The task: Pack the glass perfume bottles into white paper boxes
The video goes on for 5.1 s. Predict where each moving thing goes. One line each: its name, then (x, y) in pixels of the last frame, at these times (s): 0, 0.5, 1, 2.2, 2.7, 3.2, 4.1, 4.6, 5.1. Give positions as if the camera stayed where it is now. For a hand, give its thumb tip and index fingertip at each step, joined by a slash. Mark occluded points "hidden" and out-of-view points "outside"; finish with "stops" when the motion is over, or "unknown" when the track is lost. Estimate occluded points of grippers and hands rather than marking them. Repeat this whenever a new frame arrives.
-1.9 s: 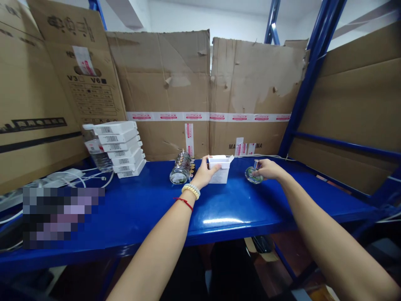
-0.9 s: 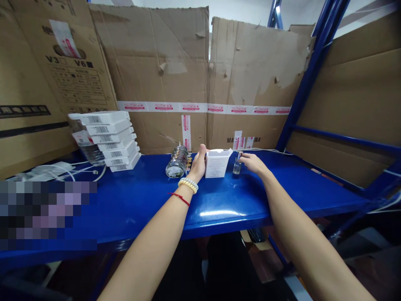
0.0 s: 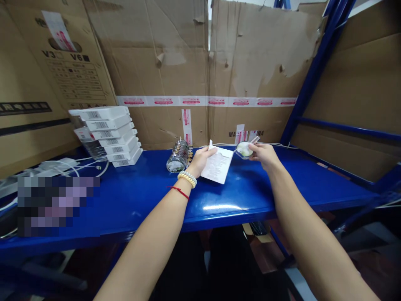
white paper perfume box: (217, 165) (219, 174) (219, 176) (224, 172) (224, 172) (225, 166) (225, 162) stops
round glass perfume bottle with silver cap: (245, 150) (231, 153) (231, 154) (229, 153) (227, 156) (227, 153) hidden hidden hidden
left hand: (219, 149)/(219, 151) (227, 156)/(225, 163) (226, 157)/(225, 165) (220, 153)/(219, 159) (218, 155)/(219, 153) (223, 158)/(222, 152) (222, 159)/(219, 149) (218, 154)/(217, 146) (211, 155)/(212, 145)
right hand: (246, 146)/(246, 148) (232, 148)/(233, 152) (233, 149)/(233, 153) (230, 152)/(232, 138) (224, 173)/(227, 136) (228, 166)/(227, 139) (236, 158)/(235, 142) (234, 157)/(235, 148) (236, 153)/(239, 147)

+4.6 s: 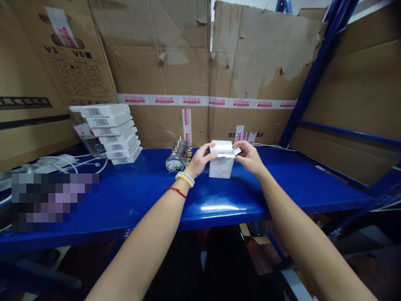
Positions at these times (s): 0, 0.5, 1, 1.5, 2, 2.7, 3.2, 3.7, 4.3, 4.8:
left hand: (217, 153)/(216, 146) (210, 155)/(212, 145) (214, 147)/(213, 145) (215, 150)/(215, 144) (213, 151)/(210, 150) (209, 149)/(213, 152) (213, 151)/(210, 144) (212, 151)/(214, 149) (216, 152)/(216, 150) (212, 154)/(215, 154)
right hand: (233, 158)/(234, 148) (235, 154)/(238, 147) (236, 155)/(234, 147) (234, 151)/(235, 147) (232, 151)/(237, 153) (232, 152)/(232, 152) (232, 153)/(231, 153) (232, 149)/(235, 156) (230, 152)/(231, 152) (228, 158)/(231, 155)

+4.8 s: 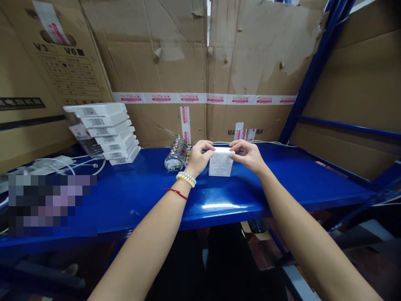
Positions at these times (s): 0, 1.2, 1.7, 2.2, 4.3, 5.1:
white paper perfume box: (221, 162) (221, 162) (218, 162) (222, 155) (243, 140) (242, 138)
left hand: (211, 152)/(214, 152) (214, 155)/(213, 152) (214, 158)/(216, 147) (217, 164)/(214, 141) (166, 135)/(167, 132) (162, 150)/(164, 148)
right hand: (228, 155)/(231, 153) (228, 158)/(232, 153) (225, 171)/(221, 150) (223, 166)/(224, 145) (239, 150)/(249, 133) (241, 148)/(249, 131)

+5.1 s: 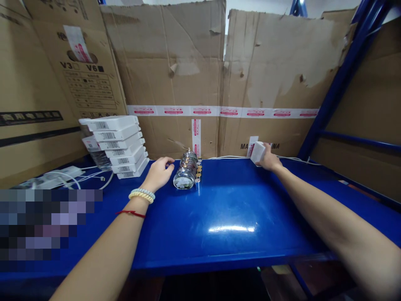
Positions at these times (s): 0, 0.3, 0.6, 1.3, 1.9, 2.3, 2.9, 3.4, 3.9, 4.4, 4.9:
round glass perfume bottle: (184, 181) (184, 181) (184, 181) (184, 182) (188, 185) (202, 183) (208, 183) (209, 183) stops
silver spray pump with tube: (198, 181) (198, 181) (198, 181) (198, 182) (206, 182) (227, 174) (230, 174) (230, 173) (237, 164) hidden hidden
left hand: (172, 165)/(174, 163) (173, 164)/(175, 161) (174, 164)/(177, 165) (182, 181)/(179, 174) (184, 185)/(184, 178) (202, 184)/(202, 175) (205, 183)/(207, 170) (205, 186)/(207, 173) (206, 183)/(206, 171) stops
right hand: (256, 164)/(265, 145) (255, 160)/(264, 140) (217, 166)/(218, 159) (200, 189)/(195, 181) (206, 187)/(204, 183) (226, 181)/(225, 176) (229, 182)/(228, 173) (228, 182)/(227, 173) (234, 169)/(235, 166) (238, 172)/(235, 164) (231, 176)/(229, 168)

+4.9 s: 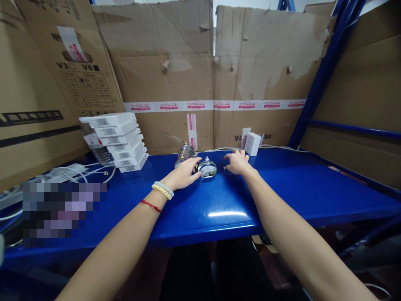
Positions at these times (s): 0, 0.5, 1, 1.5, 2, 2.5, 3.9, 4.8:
white paper box with flower picture: (112, 120) (112, 120) (112, 120) (112, 120) (112, 120) (112, 120) (112, 120) (175, 118)
left hand: (201, 172)/(203, 159) (145, 145)/(136, 139) (160, 148)/(154, 142) (152, 144)/(142, 137) (126, 124)/(98, 121) (149, 143)/(139, 134) (127, 126)/(88, 116) (160, 125)/(162, 128)
right hand: (226, 165)/(224, 159) (222, 155)/(219, 154) (220, 156)/(217, 157) (221, 157)/(217, 157) (234, 147)/(233, 143) unknown

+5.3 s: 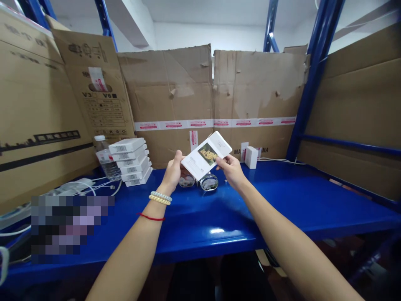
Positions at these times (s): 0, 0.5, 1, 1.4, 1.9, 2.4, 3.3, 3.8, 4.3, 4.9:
round glass perfume bottle: (209, 182) (209, 183) (199, 190) (191, 188) (190, 188) (190, 188) (206, 192) stops
round glass perfume bottle: (187, 180) (187, 180) (187, 180) (187, 180) (184, 179) (172, 185) (184, 186) (191, 187) (188, 185) (187, 183)
white paper box with flower picture: (206, 156) (155, 151) (160, 168) stops
silver spray pump with tube: (232, 175) (232, 175) (232, 175) (232, 175) (232, 175) (232, 175) (228, 173) (226, 172) (211, 183) (203, 181)
gold spray pump with tube: (198, 179) (198, 179) (198, 178) (198, 178) (198, 177) (208, 180) (209, 179) (209, 179) (209, 179) hidden
left hand: (183, 151)/(193, 160) (169, 161)/(163, 155) (166, 176)/(152, 169) (176, 171)/(177, 166) (184, 181)/(183, 173) (169, 184)/(167, 185) (203, 192)/(199, 184) (188, 190)/(186, 182) (187, 186)/(181, 186) (185, 183)/(182, 178)
right hand: (214, 159)/(213, 154) (209, 179)/(209, 168) (201, 190)/(201, 182) (193, 190)/(193, 178) (203, 184)/(197, 177) (207, 182)/(208, 179) (229, 179)/(225, 171) (226, 176)/(224, 172) (217, 189)/(212, 187) (201, 181)/(197, 181)

